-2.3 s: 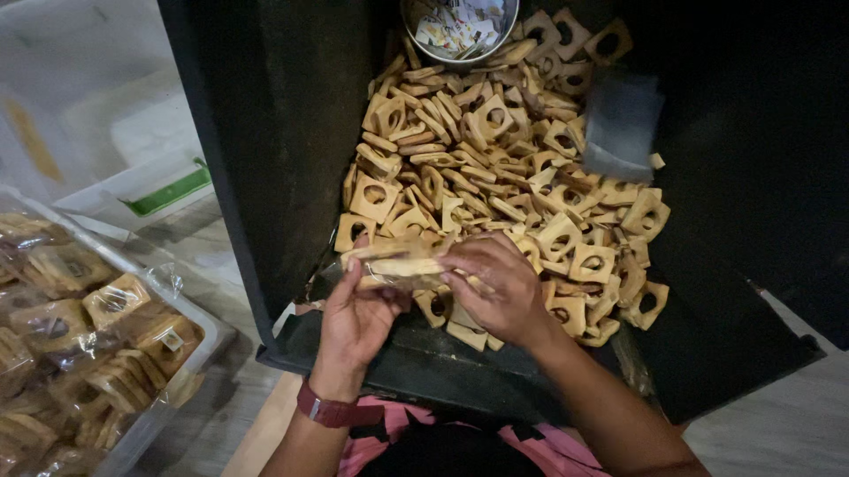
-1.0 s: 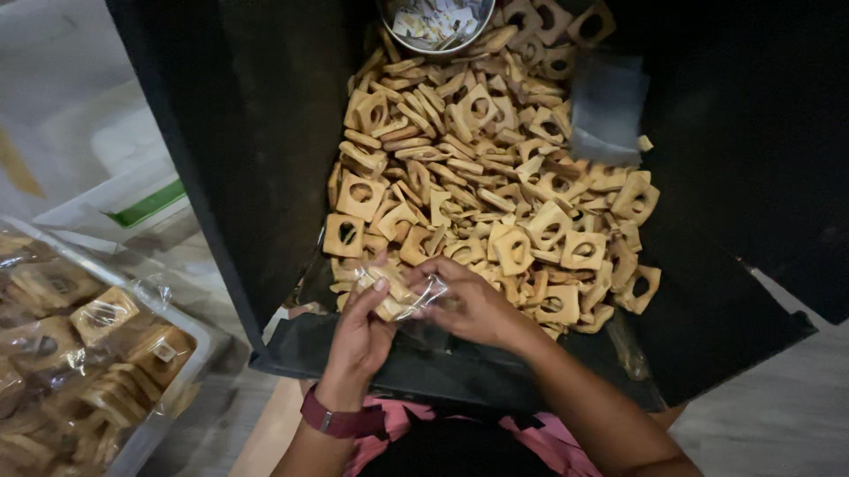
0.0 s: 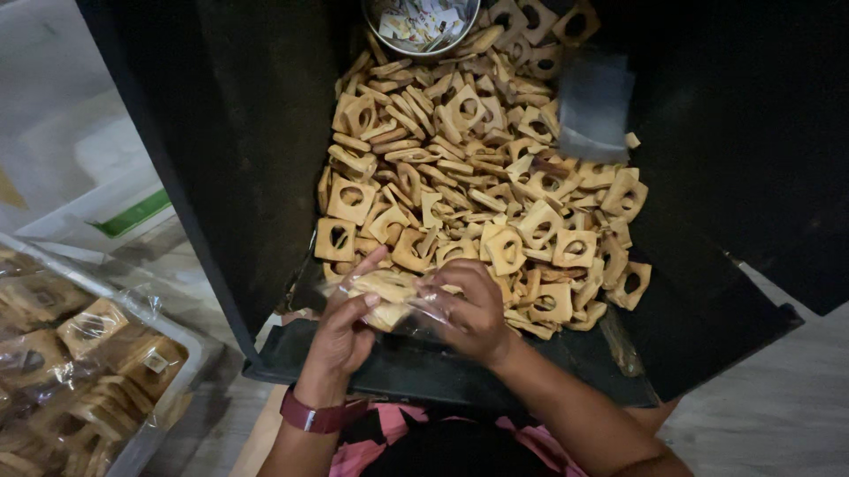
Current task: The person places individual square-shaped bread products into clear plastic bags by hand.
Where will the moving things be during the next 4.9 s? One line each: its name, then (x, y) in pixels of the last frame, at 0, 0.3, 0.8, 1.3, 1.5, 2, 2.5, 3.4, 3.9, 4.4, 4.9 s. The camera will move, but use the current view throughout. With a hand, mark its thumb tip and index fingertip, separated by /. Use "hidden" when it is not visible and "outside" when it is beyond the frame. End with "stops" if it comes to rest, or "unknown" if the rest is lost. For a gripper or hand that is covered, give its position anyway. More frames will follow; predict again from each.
clear plastic bag of square breads: (389, 298) (368, 292) (346, 283) (358, 270) (328, 281) (321, 297) (344, 292) (376, 294) (377, 292) (391, 271) (409, 275)
broken bread piece: hidden hidden (523, 157) (524, 181) (523, 168) (482, 177) hidden hidden hidden hidden hidden
left hand: (375, 296)/(385, 250) (345, 291)/(346, 247) (303, 282)/(324, 245) (319, 267)/(344, 234) (292, 283)/(312, 244) (279, 294)/(303, 254) (304, 290)/(328, 251) (347, 289)/(371, 251) (355, 296)/(354, 237) (376, 302)/(376, 255) (375, 282)/(390, 265)
right hand: (415, 309)/(421, 290) (429, 273)/(418, 267) (533, 165)/(526, 158) (539, 174)/(544, 165) (537, 166)/(542, 143) (490, 190)/(484, 155) (447, 229)/(450, 235) (423, 302)/(423, 290) (427, 316)/(402, 297) (443, 284)/(434, 283) (462, 262)/(448, 267)

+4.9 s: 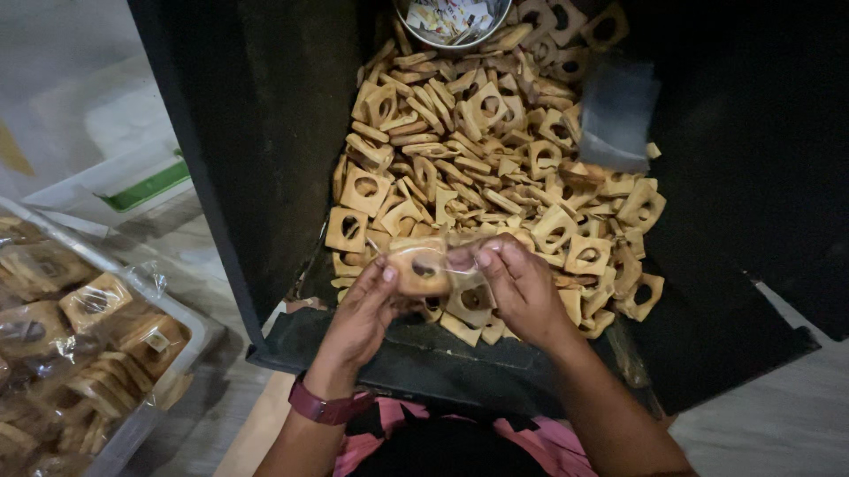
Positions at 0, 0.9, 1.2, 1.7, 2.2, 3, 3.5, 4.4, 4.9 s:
clear plastic bag of square breads: (427, 265) (403, 253) (398, 238) (396, 231) (409, 230) (421, 264) (372, 285) outside hidden
small paper label: hidden hidden hidden hidden (469, 192) (416, 277) (369, 332) hidden hidden
clear plastic bag: hidden hidden hidden hidden hidden hidden hidden (609, 89) (643, 54)
left hand: (391, 269)/(406, 253) (373, 255)/(384, 235) (370, 247)/(375, 225) (367, 244)/(374, 224) (364, 249)/(378, 225) (391, 277)/(400, 239) (372, 315)/(369, 264) outside unknown
right hand: (485, 255)/(468, 259) (451, 178)/(441, 200) outside outside (481, 187)/(485, 184) (465, 262)/(456, 257) (504, 160)/(498, 154) (600, 115)/(609, 116) (638, 101)/(640, 104)

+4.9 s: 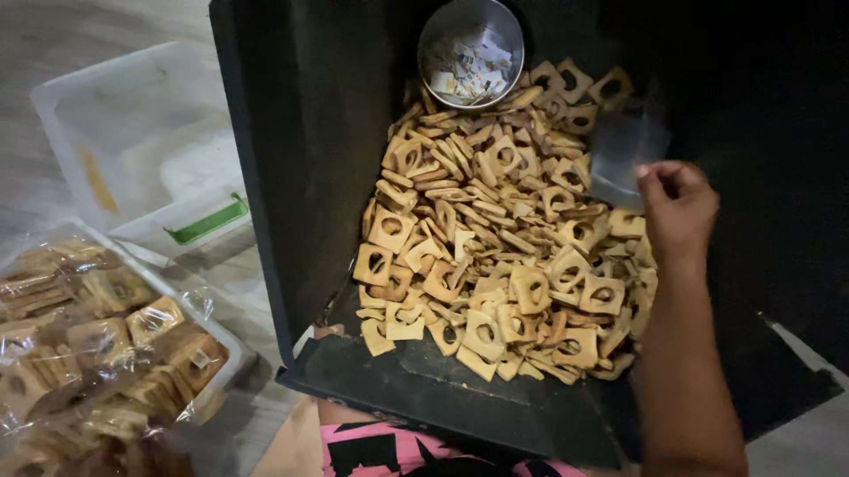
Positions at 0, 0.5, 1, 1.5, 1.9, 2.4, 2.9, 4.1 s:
clear plastic bag: (643, 133) (609, 159) (614, 216) (632, 226) (625, 231) (621, 223) (613, 232) (537, 308)
plastic bin full of bagged breads: (100, 351) (100, 351) (86, 358) (44, 307) outside outside outside hidden
empty translucent bin with green latch: (153, 152) (153, 152) (153, 152) (153, 152) (153, 152) (156, 135) (184, 302) (181, 334)
right hand: (641, 172)/(644, 174) (611, 199)/(612, 199) (625, 234)/(623, 231) (644, 249)/(641, 247) (640, 251)/(635, 251) (642, 256)/(638, 253) (625, 258)/(621, 256) (546, 300)/(541, 295)

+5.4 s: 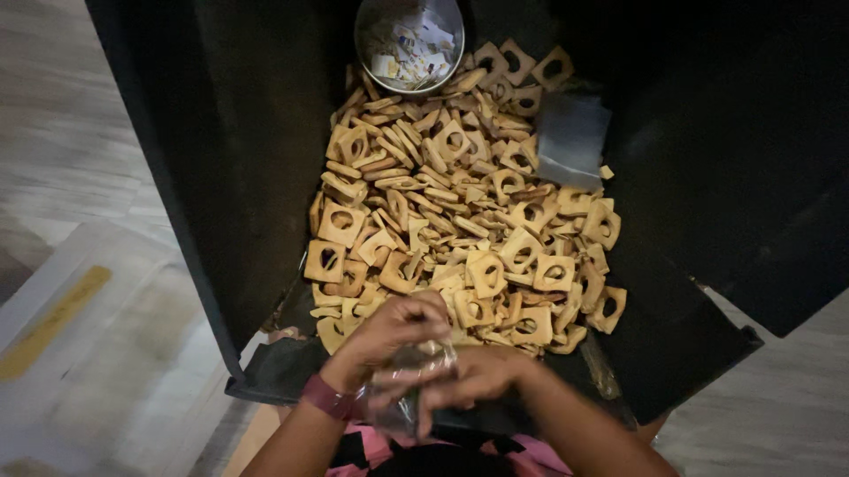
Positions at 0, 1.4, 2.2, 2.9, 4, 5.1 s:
clear plastic bag: (411, 384) (342, 296) (326, 285) (332, 283) (334, 264) (337, 253)
small stack of square breads: hidden (381, 174) (443, 218) (437, 224) (438, 223) (403, 254)
left hand: (444, 317)/(444, 318) (332, 279)/(350, 273) (311, 262)/(342, 259) (319, 267)/(339, 252) (318, 249)/(344, 245) (343, 267)/(353, 232)
right hand: (420, 396)/(374, 371) (387, 171)/(395, 156) (452, 215)/(458, 204) (443, 230)/(466, 220) (447, 219)/(457, 214) (425, 254)/(419, 244)

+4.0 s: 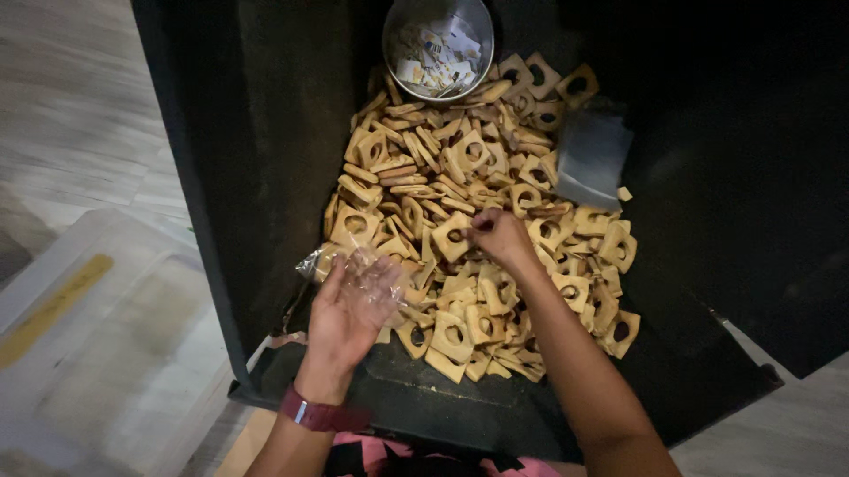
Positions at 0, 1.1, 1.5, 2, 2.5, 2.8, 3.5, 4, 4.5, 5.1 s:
clear plastic bag: (353, 277) (359, 266) (359, 253) (394, 250) (397, 252) (393, 256) (402, 265) (405, 265) (402, 279) (398, 308)
small stack of square breads: (454, 237) (423, 269) (397, 293) (408, 291) (409, 282) (409, 285) (416, 297) (419, 300) (412, 294) (392, 305)
left hand: (338, 260)/(364, 257) (366, 282)/(375, 245) (398, 288)/(397, 254) (438, 318)/(413, 283) (407, 298)/(405, 292) (413, 305)/(406, 288) (410, 313)/(408, 301) (415, 323)/(416, 303) (423, 328)/(426, 307) (460, 353)/(467, 334)
right hand: (464, 234)/(473, 230) (447, 271)/(439, 260) (426, 303)/(423, 302) (428, 315)/(428, 281) (429, 311)/(427, 292) (431, 318)/(427, 291) (429, 326)/(421, 306) (438, 330)/(424, 310) (437, 327)/(432, 306) (425, 313)/(418, 301)

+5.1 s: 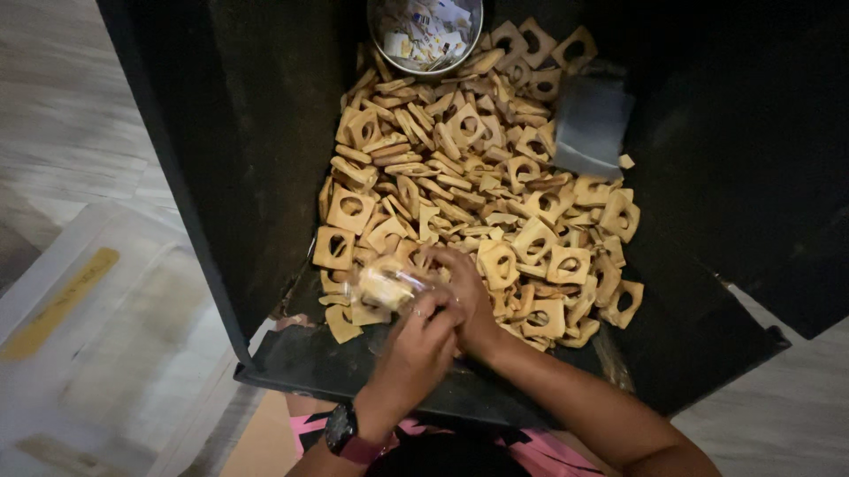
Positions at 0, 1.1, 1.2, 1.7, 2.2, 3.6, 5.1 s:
clear plastic bag: (391, 288) (416, 307) (413, 307) (419, 292) (423, 298) (419, 313) (386, 284)
small stack of square breads: (385, 285) (404, 302) (403, 303) (405, 283) (411, 283) (405, 310) (373, 286)
left hand: (454, 331)/(460, 311) (371, 286)/(395, 258) (370, 284)/(395, 258) (444, 334)/(449, 321) (430, 339)/(431, 310) (390, 305)/(404, 284) (340, 280)/(362, 264)
right hand: (421, 292)/(413, 280) (430, 310)/(426, 287) (427, 318)/(419, 290) (431, 308)/(427, 277) (436, 307)/(436, 283) (430, 311)/(428, 294) (481, 260)/(483, 232)

